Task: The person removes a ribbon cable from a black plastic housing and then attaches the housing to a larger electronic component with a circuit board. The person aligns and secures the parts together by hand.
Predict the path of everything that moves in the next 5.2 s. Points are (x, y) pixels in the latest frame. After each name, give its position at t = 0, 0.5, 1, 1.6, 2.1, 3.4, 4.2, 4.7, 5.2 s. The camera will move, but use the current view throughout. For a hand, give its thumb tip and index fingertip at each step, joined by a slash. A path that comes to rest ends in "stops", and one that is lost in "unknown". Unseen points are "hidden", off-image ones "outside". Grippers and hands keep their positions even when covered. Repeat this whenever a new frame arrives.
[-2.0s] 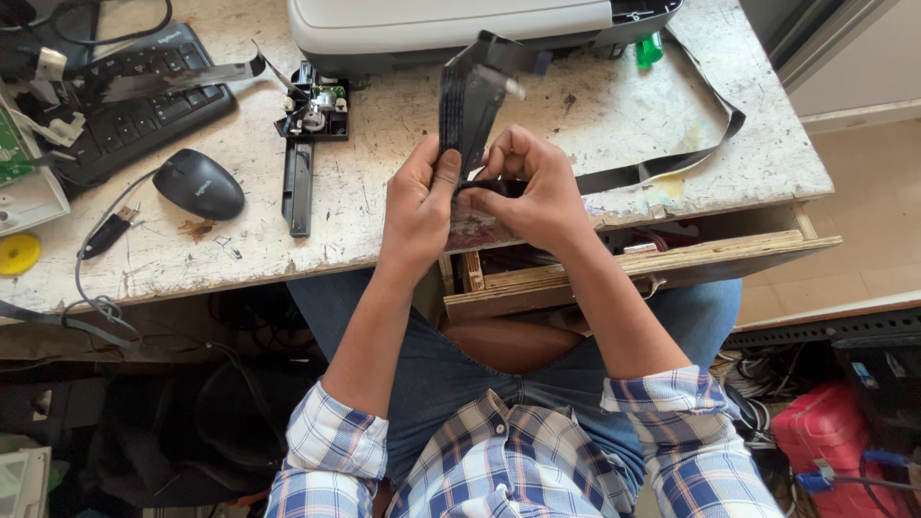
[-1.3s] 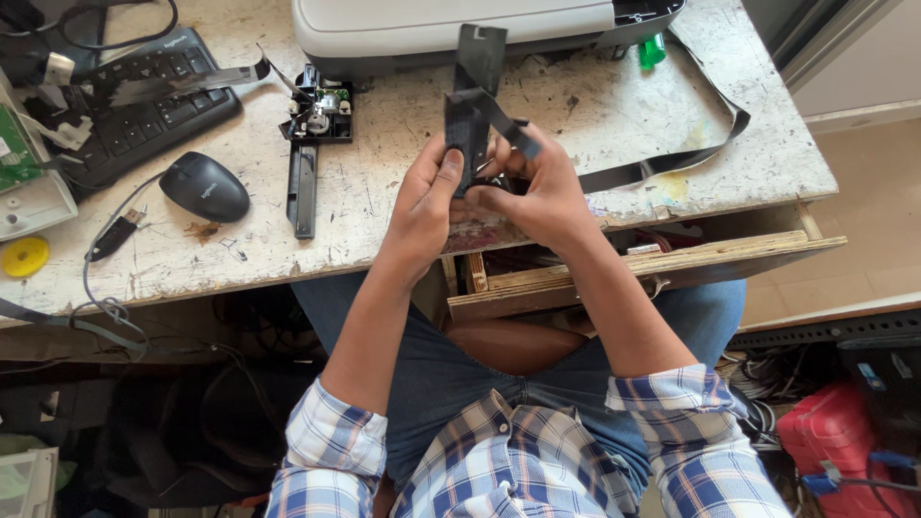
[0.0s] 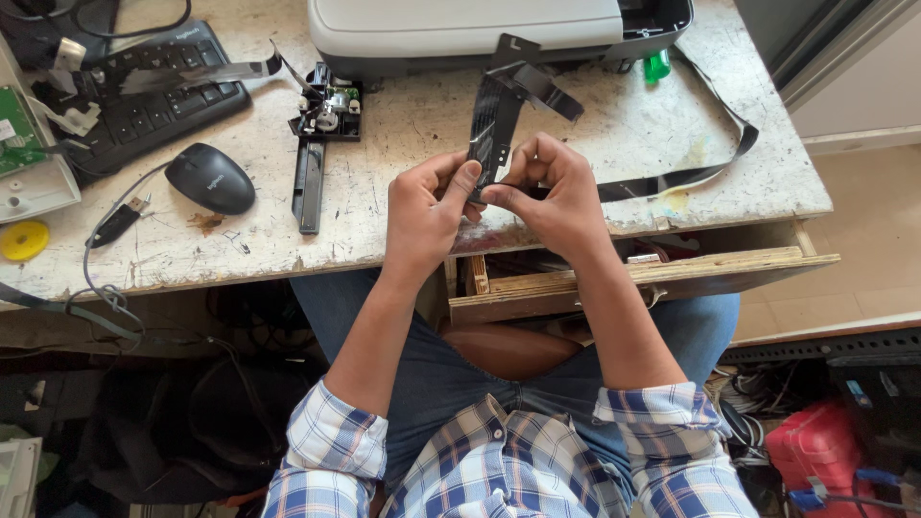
flat black plastic housing: (498, 112) (477, 107) (485, 108) (492, 108) (521, 115) (505, 132) (509, 144) (529, 167) (536, 172)
long black ribbon cable: (616, 190) (627, 193) (627, 186) (623, 181) (508, 221) (520, 226) (467, 257) (517, 293) (511, 302)
left hand: (480, 163)/(489, 159) (482, 176)/(489, 162) (479, 183)/(487, 161) (479, 179)/(486, 154) (481, 184)/(484, 161) (475, 182)/(470, 144) (446, 166)/(455, 129) (493, 192)/(491, 158) (485, 183)/(493, 156)
right hand: (487, 193)/(516, 178) (503, 176)/(543, 160) (503, 186)/(544, 161) (497, 182)/(532, 155) (511, 183)/(480, 153) (563, 169)/(522, 135) (519, 170)/(567, 113) (512, 177)/(540, 163) (503, 179)/(522, 175)

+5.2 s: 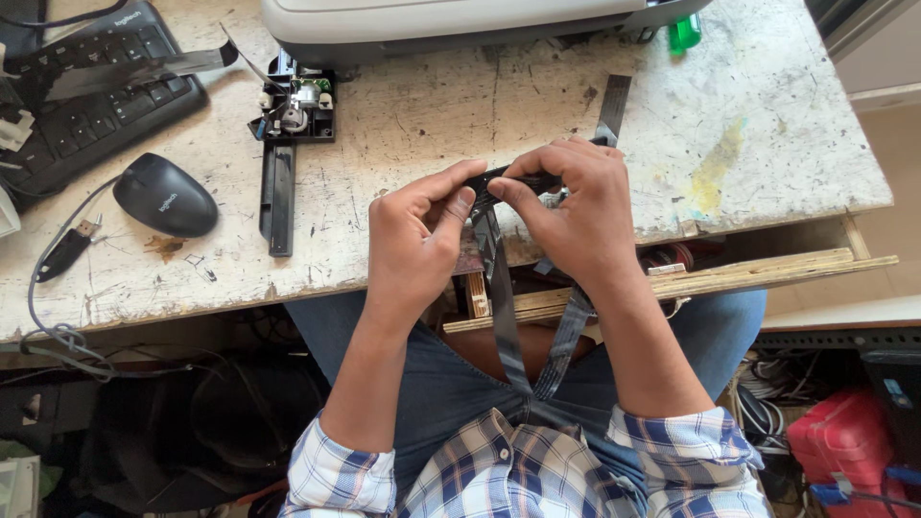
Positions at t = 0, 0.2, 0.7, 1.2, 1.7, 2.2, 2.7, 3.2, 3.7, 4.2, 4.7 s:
long black ribbon cable: (505, 324) (494, 320) (504, 317) (503, 310) (524, 320) (488, 314) (464, 320) (460, 328) (450, 332) (449, 339) (455, 353)
left hand: (472, 192)/(480, 160) (468, 188)/(476, 160) (473, 199)/(478, 165) (470, 201)/(477, 165) (474, 211)/(479, 166) (466, 206)/(466, 151) (458, 202)/(451, 147) (460, 207)/(455, 150) (461, 201)/(464, 163) (465, 197)/(469, 170) (464, 194)/(464, 162)
right hand: (492, 186)/(514, 180) (489, 192)/(510, 189) (502, 174)/(516, 173) (487, 197)/(507, 174) (485, 192)/(506, 178) (488, 197)/(500, 171) (486, 184)/(493, 165) (485, 182)/(496, 169) (486, 199)/(500, 178) (484, 193)/(507, 176) (492, 180)/(506, 168)

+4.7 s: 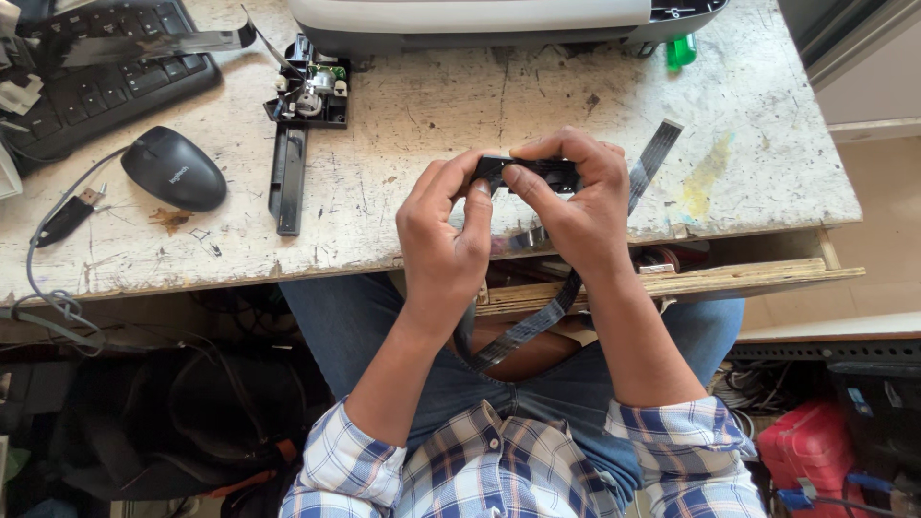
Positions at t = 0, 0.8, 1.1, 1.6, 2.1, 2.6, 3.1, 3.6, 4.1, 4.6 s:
long black ribbon cable: (465, 338) (465, 335) (470, 356) (465, 352) (468, 351) (467, 348) stops
left hand: (483, 183)/(484, 153) (484, 178)/(486, 143) (487, 175)/(488, 140) (496, 178)/(488, 193) (497, 177)/(482, 196) (497, 178)/(489, 189) (502, 178)/(497, 171) (499, 173)/(494, 167) (494, 176)/(492, 170) (491, 171)/(492, 165)
right hand: (508, 173)/(521, 162) (516, 165)/(534, 163) (522, 158)/(539, 161) (531, 156)/(546, 158) (526, 163)/(537, 157) (535, 157)/(546, 159) (530, 157)/(541, 151) (519, 170)/(539, 153) (518, 173)/(536, 171) (521, 172)/(539, 161)

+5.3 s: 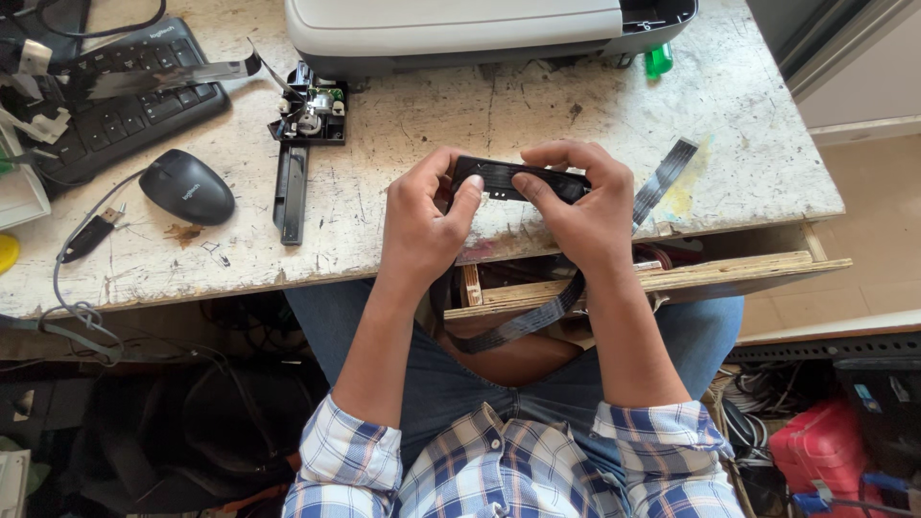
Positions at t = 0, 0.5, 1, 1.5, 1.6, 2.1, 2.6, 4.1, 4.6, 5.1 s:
flat black plastic housing: (521, 181) (508, 174) (499, 163) (504, 160) (507, 160) (514, 162) (534, 180) (481, 213) (476, 212) (474, 197)
long black ribbon cable: (458, 342) (454, 348) (440, 271) (458, 260) (464, 258) (475, 258) (503, 261) (466, 280) (477, 269) (482, 252)
left hand: (478, 178)/(477, 175) (467, 164)/(465, 174) (457, 159)/(452, 170) (467, 168)/(456, 171) (471, 171)/(460, 173) (472, 183)/(463, 178) (488, 223)/(487, 193) (484, 166)/(488, 174) (477, 149)/(480, 160) (470, 135)/(462, 153)
right hand: (518, 180)/(529, 158) (569, 181)/(571, 151) (577, 173)/(580, 156) (580, 157)/(594, 154) (585, 152)/(600, 152) (579, 149)/(574, 155) (585, 147)/(592, 115) (506, 161)/(506, 148) (496, 178)/(504, 121) (472, 223)/(478, 146)

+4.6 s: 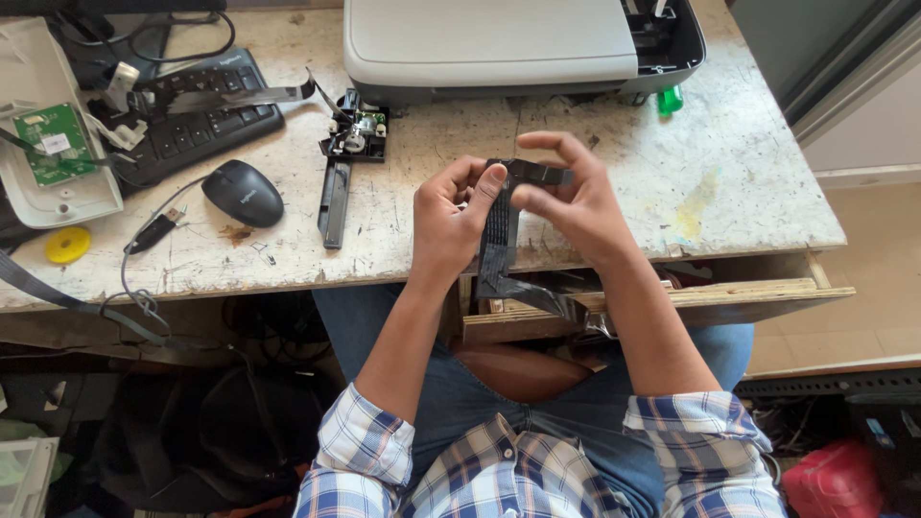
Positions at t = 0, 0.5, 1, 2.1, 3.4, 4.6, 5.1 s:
flat black plastic housing: (498, 227) (497, 214) (508, 200) (533, 176) (681, 190) (672, 201) (670, 205)
long black ribbon cable: (498, 279) (502, 265) (550, 253) (570, 249) (685, 281) (674, 292) (674, 293)
scanner bar with motor and circuit board: (344, 158) (344, 158) (344, 158) (331, 166) (522, 240) (515, 242) (514, 243)
folded black ribbon cable: (256, 96) (256, 96) (256, 96) (256, 96) (305, 158) (276, 187) (271, 183)
left hand: (502, 170)/(504, 181) (495, 158)/(487, 174) (461, 158)/(462, 165) (333, 196)/(305, 204) (487, 259)/(483, 226) (474, 270)/(455, 219) (495, 257)/(490, 224)
right hand: (518, 196)/(526, 148) (494, 238)/(501, 170) (515, 211)/(525, 139) (538, 186)/(544, 155) (673, 211)/(694, 181) (664, 222)/(685, 202) (664, 225)/(685, 198)

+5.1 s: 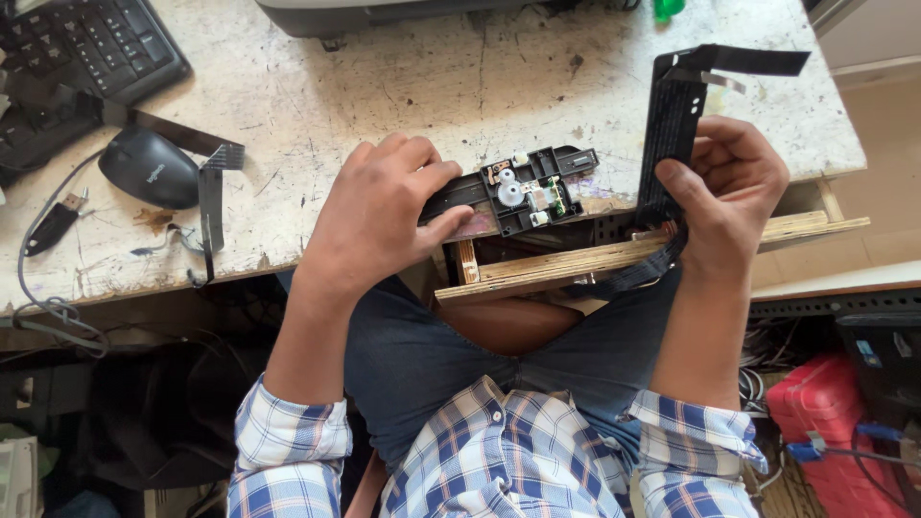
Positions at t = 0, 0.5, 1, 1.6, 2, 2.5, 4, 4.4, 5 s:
flat black plastic housing: (671, 140) (675, 140) (683, 140) (671, 143) (671, 135) (675, 143) (521, 147) (420, 161) (405, 125)
long black ribbon cable: (669, 248) (673, 251) (677, 253) (657, 256) (663, 249) (665, 257) (555, 262) (464, 269) (343, 125)
scanner bar with motor and circuit board: (482, 196) (492, 194) (495, 156) (395, 142) (374, 137) (394, 132) (358, 163) (367, 189) (365, 182)
left hand: (460, 214)/(452, 174) (472, 206)/(459, 173) (467, 193)/(464, 169) (476, 155)/(489, 164) (502, 168)/(510, 170) (408, 165)/(390, 116) (331, 187)/(376, 148) (345, 203)/(375, 155) (347, 206)/(384, 156)
right hand: (662, 166)/(690, 131) (664, 167)/(692, 132) (670, 166)/(699, 132) (662, 170)/(689, 143) (665, 160)/(691, 138) (665, 169)/(690, 147) (546, 164)/(544, 134) (453, 189)/(419, 162) (451, 171)/(420, 129)

